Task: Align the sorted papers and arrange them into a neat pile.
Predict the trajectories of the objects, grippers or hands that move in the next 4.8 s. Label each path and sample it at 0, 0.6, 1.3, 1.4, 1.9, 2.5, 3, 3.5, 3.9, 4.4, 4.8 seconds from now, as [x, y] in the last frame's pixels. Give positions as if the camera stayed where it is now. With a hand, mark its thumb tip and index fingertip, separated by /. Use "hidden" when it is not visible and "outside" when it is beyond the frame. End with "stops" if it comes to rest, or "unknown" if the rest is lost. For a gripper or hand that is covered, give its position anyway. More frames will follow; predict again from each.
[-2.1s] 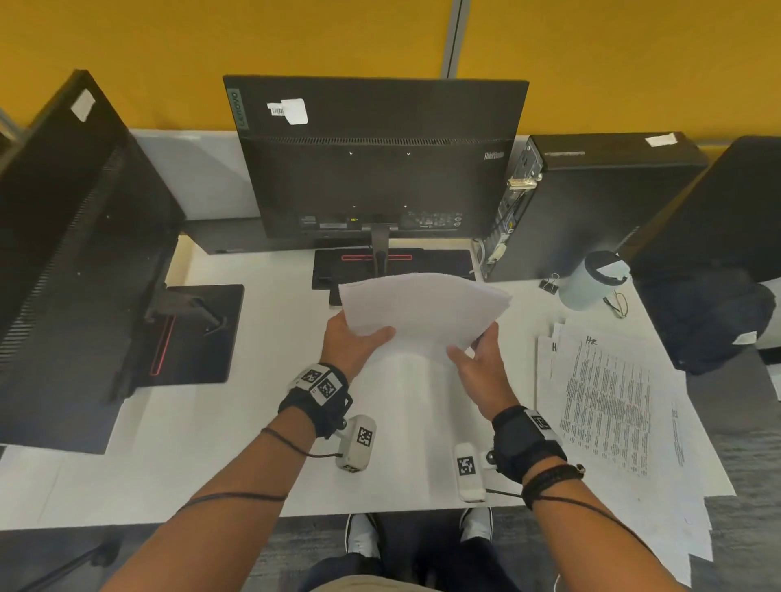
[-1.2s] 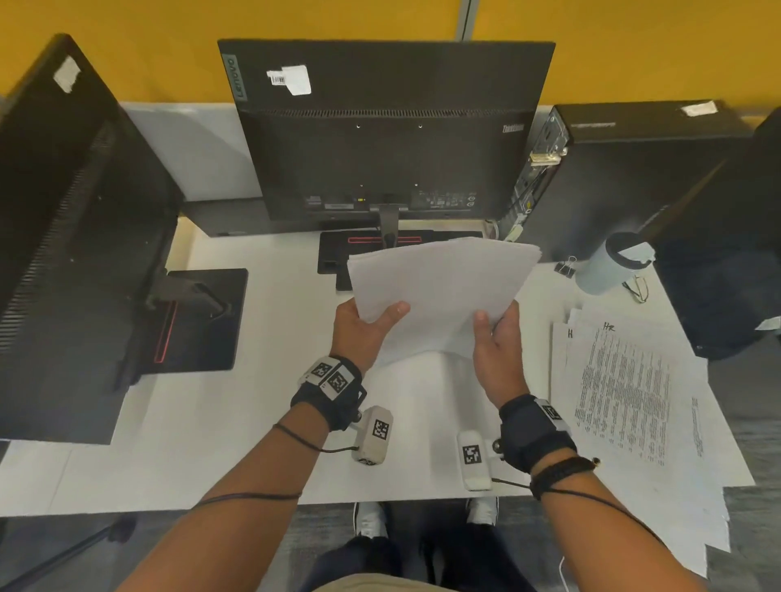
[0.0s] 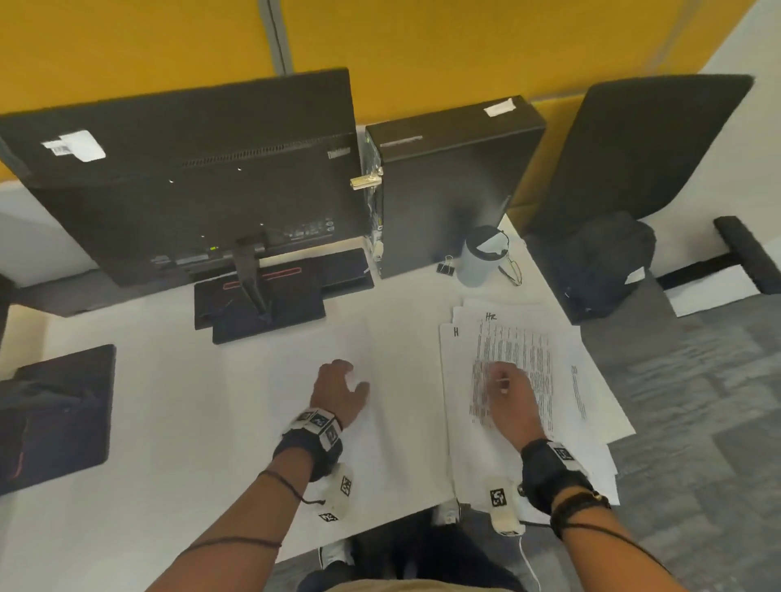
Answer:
stack of printed papers marked HR: [519, 397] [517, 396] [527, 396] [525, 398] [529, 389] [562, 271] [529, 287] [518, 301] [493, 281] [504, 389] [501, 384]
left hand: [365, 384]/[350, 369] [472, 366]/[429, 364] [501, 369]/[449, 365] [509, 371]/[460, 366] [513, 362]/[494, 357] [513, 288]/[507, 244] [484, 273]/[482, 258] [483, 286]/[477, 263] [440, 270]/[434, 257] [435, 383]/[411, 365] [457, 379]/[421, 359]
right hand: [493, 381]/[487, 377] [545, 376]/[587, 383] [545, 381]/[578, 358] [543, 383]/[565, 364] [553, 360]/[576, 351] [557, 298]/[599, 265] [561, 279]/[576, 261] [545, 290]/[559, 273] [534, 337]/[542, 338] [552, 385]/[568, 377] [536, 374]/[585, 349]

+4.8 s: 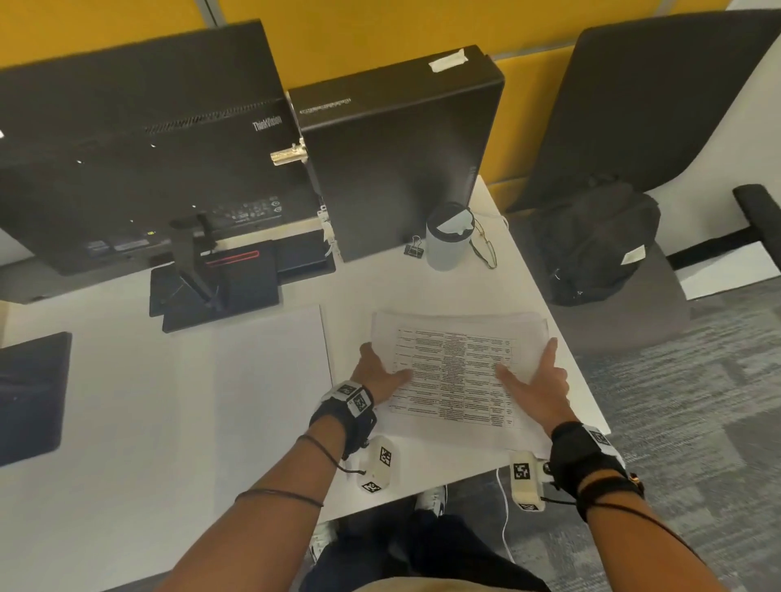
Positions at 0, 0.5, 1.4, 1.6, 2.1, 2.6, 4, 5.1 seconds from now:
stack of printed papers marked HR: [456, 378] [477, 320] [457, 309] [452, 312] [425, 303] [433, 278] [294, 405] [262, 323]
left hand: [411, 372]/[378, 350] [390, 329]/[393, 305] [380, 330]/[383, 311] [377, 329]/[380, 316] [368, 279]/[322, 238] [399, 293]/[387, 273] [259, 391]/[223, 377] [226, 329]/[210, 298]
right hand: [498, 367]/[557, 340] [533, 337]/[562, 304] [525, 330]/[551, 285] [506, 327]/[543, 265] [478, 288]/[482, 286] [466, 299]/[485, 271] [324, 381]/[340, 359] [302, 310]/[319, 274]

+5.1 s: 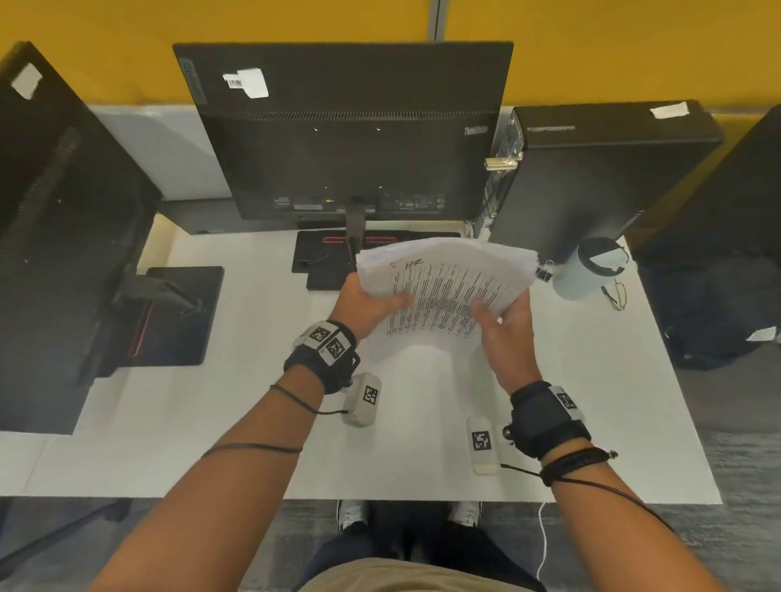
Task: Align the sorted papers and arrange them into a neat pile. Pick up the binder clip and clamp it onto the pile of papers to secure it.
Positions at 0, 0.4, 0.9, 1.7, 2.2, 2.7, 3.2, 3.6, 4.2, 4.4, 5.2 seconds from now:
stack of printed papers marked HR: [442, 305] [440, 310] [436, 364] [438, 391] [433, 396] stops
black binder clip: [544, 273] [544, 273] [544, 273] [544, 273] [522, 273] [513, 277] [483, 293] [464, 298] [458, 300] [455, 304] [455, 306]
left hand: [413, 302]/[409, 272] [414, 314]/[404, 285] [419, 322]/[408, 319] [402, 322]/[402, 332] [406, 324]/[406, 330] stops
right hand: [478, 303]/[498, 275] [474, 319]/[497, 289] [473, 344]/[480, 333] [530, 297]/[536, 276] [526, 281]/[530, 275] [523, 274]/[520, 278] [486, 293]/[491, 288] [467, 281]/[457, 291] [461, 288]/[457, 285] [456, 294]/[455, 289] [459, 291]/[457, 294]

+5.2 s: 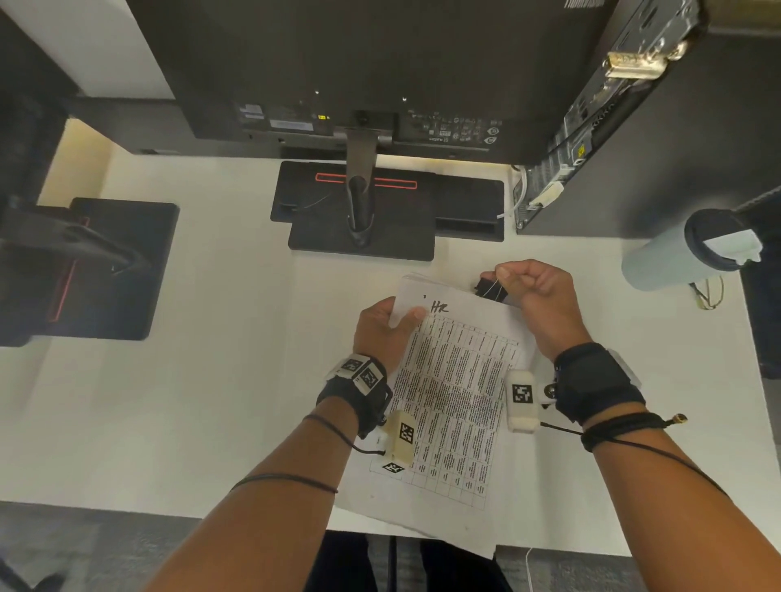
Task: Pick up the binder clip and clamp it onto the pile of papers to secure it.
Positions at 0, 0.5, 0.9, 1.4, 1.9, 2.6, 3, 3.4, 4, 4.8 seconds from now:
stack of printed papers marked HR: [444, 409] [443, 407] [441, 409] [441, 411] [439, 419] [442, 424] [448, 430] [450, 437] [459, 444] [493, 375]
black binder clip: [491, 289] [485, 292] [484, 297] [482, 306] [477, 317] [472, 316] [478, 321] [486, 340] [508, 347] [506, 268]
left hand: [423, 309]/[422, 313] [425, 307]/[424, 313] [423, 309]/[423, 313] [423, 311]/[424, 313] [438, 319]/[436, 305] [455, 308]/[456, 311] [453, 311]/[453, 310] [459, 318]/[462, 321] [477, 334]/[471, 337] [435, 397]/[415, 353]
right hand: [501, 271]/[496, 273] [500, 277]/[498, 275] [494, 278]/[490, 280] [487, 285]/[482, 286] [484, 312]/[480, 300] [484, 316]/[480, 304] [503, 296]/[495, 284] [459, 368]/[472, 330] [477, 361]/[497, 348] [552, 359]/[558, 343]

